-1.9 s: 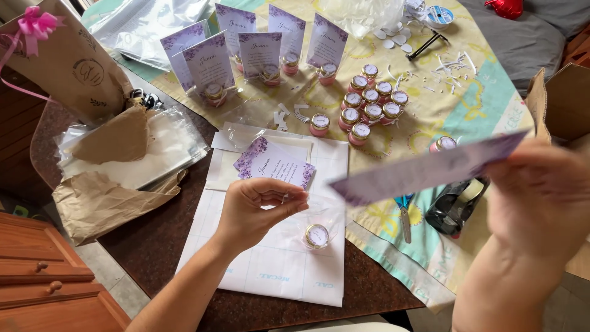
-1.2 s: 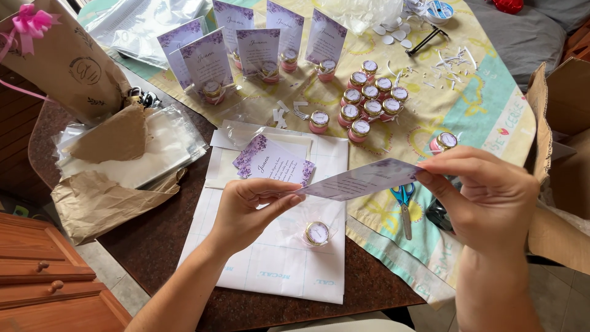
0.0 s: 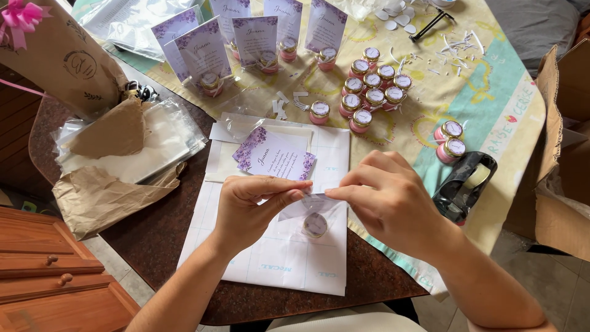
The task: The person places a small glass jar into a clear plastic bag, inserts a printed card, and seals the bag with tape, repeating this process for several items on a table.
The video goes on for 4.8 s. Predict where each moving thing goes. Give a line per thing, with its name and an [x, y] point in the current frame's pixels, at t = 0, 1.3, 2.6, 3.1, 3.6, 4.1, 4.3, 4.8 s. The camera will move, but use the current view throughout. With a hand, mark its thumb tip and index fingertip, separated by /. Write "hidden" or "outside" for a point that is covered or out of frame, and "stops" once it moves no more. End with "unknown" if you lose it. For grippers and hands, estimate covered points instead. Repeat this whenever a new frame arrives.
purple floral printed card: [309, 203] [302, 190] [297, 179] [293, 179] [293, 179] [295, 185] stops
clear plastic bag: [312, 214] [304, 203] [300, 193] [299, 190] [301, 189] [298, 192] stops
left hand: [302, 195]/[306, 186] [290, 178]/[295, 169] [286, 187]/[291, 184] [283, 186]/[287, 183] [284, 184]/[289, 184] [277, 183]/[282, 176] [275, 180]/[282, 176] [271, 179]/[280, 173]
right hand: [343, 192]/[327, 192] [327, 180]/[323, 171] [323, 178]/[323, 151] [312, 195]/[315, 188] [317, 190]/[318, 190] [318, 169]/[313, 164] [308, 166]/[303, 173] [303, 185]/[305, 153]

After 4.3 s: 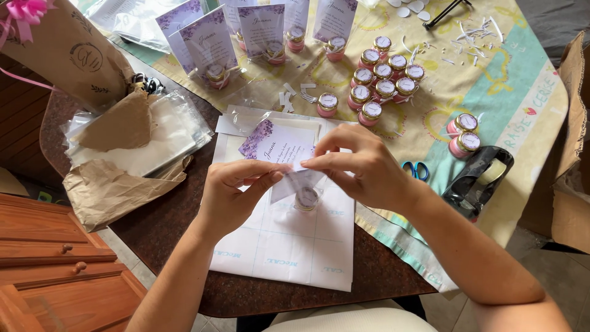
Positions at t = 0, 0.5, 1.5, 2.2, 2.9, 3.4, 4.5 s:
purple floral printed card: [297, 184] [298, 179] [290, 188] [287, 186] [286, 184] [282, 180] [282, 180]
blue-handled scissors: [417, 175] [417, 175] [417, 175] [417, 175] [417, 175] [417, 175] [414, 206]
left hand: [279, 174]/[287, 170] [275, 173]/[285, 166] [285, 181]/[288, 164] [276, 217]/[278, 186] [265, 177]/[270, 174] [286, 237]/[285, 228] [426, 237]/[411, 240]
right hand: [312, 160]/[307, 167] [308, 180]/[309, 147] [304, 167]/[303, 175] [302, 167]/[302, 178] [310, 172]/[308, 173] [527, 182]/[538, 177] [438, 245]/[434, 241]

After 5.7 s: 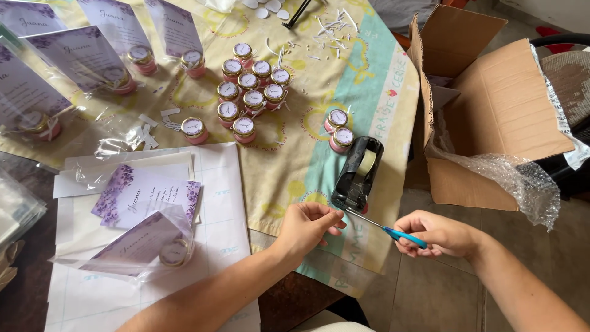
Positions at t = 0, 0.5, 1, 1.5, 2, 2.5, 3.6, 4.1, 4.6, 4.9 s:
purple floral printed card: [134, 247] [134, 247] [134, 247] [134, 247] [145, 243] [185, 264] [190, 257] [188, 260] [203, 253] [202, 250]
clear plastic bag: [143, 251] [143, 251] [143, 251] [143, 251] [157, 244] [181, 261] [191, 262] [189, 264] [204, 258] [204, 255]
blue-handled scissors: [387, 231] [379, 231] [351, 258] [335, 308] [321, 304] stops
piece of clear tape: [342, 210] [344, 221] [310, 269] [250, 306] [228, 282] [223, 253] [199, 234] [210, 245] hidden hidden
left hand: [343, 215]/[340, 220] [339, 221]/[338, 224] [289, 280]/[287, 289] [240, 313]/[241, 316] [124, 303]/[141, 284] [217, 321]/[226, 306] [152, 267]/[145, 257] [133, 280]/[132, 282] [133, 319]/[163, 314] [155, 274]/[209, 252]
right hand: [398, 243]/[409, 251] [386, 246]/[394, 248] [332, 271]/[331, 268] [259, 295]/[269, 301] [246, 289]/[240, 237] [240, 294]/[252, 220] [205, 253]/[218, 187] [210, 244]/[207, 181] [219, 243]/[202, 193] [254, 244]/[252, 212]

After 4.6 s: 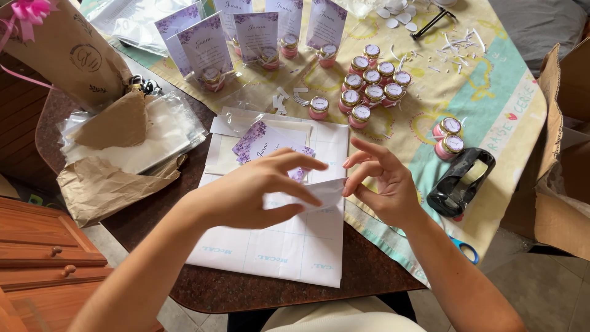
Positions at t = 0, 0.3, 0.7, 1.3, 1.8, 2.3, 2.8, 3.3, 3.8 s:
purple floral printed card: [324, 194] [323, 192] [318, 191] [312, 197] [314, 196] [318, 195] [327, 196] [352, 207] [331, 36]
small pink glass jar with gold lid: hidden hidden hidden hidden hidden hidden [314, 210] [340, 231] [327, 64]
clear plastic bag: [324, 197] [323, 196] [318, 195] [313, 200] [314, 198] [317, 198] [325, 200] [346, 215] [330, 45]
left hand: [298, 205]/[318, 209] [296, 192]/[336, 190] [295, 192]/[341, 178] [296, 198]/[343, 183] [294, 197]/[341, 179] [294, 216]/[358, 173] [298, 228]/[307, 199] [324, 243]/[318, 229] [307, 225]/[306, 227]
right hand: [345, 186]/[351, 139] [370, 198]/[377, 170] [323, 204]/[327, 200] [313, 192]/[319, 195] [320, 192]/[329, 210] [316, 206]/[329, 213] [360, 234]/[360, 231] [365, 198]/[374, 199] [344, 5]/[349, 6]

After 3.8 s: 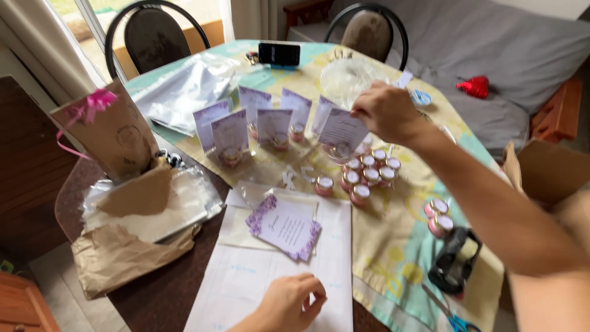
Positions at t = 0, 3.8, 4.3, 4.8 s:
bagged jar with floral card: [230, 138] [230, 138] [251, 124] [302, 113]
left hand: [322, 298]/[321, 300] [306, 258]/[313, 255] stops

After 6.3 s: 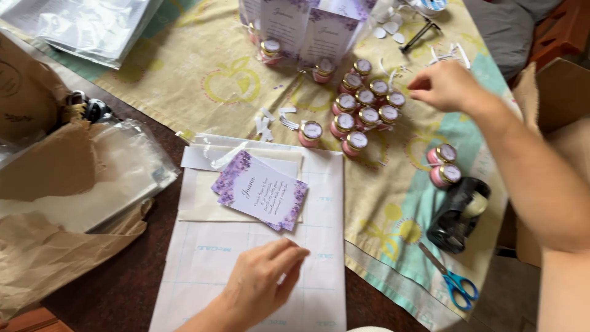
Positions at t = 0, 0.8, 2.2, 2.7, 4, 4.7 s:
clear plastic bag: hidden hidden [135, 165] [136, 172] [327, 228] [312, 242]
left hand: [300, 258]/[308, 254] [98, 210]/[105, 204] [159, 198]/[159, 205] [184, 203]/[133, 170] [328, 234]/[320, 237] [308, 229]/[299, 220]
right hand: [409, 90]/[408, 85] [382, 184]/[373, 161] [132, 182]/[163, 161] [140, 175]/[152, 168] [339, 253]/[347, 210] [331, 245]/[333, 228]

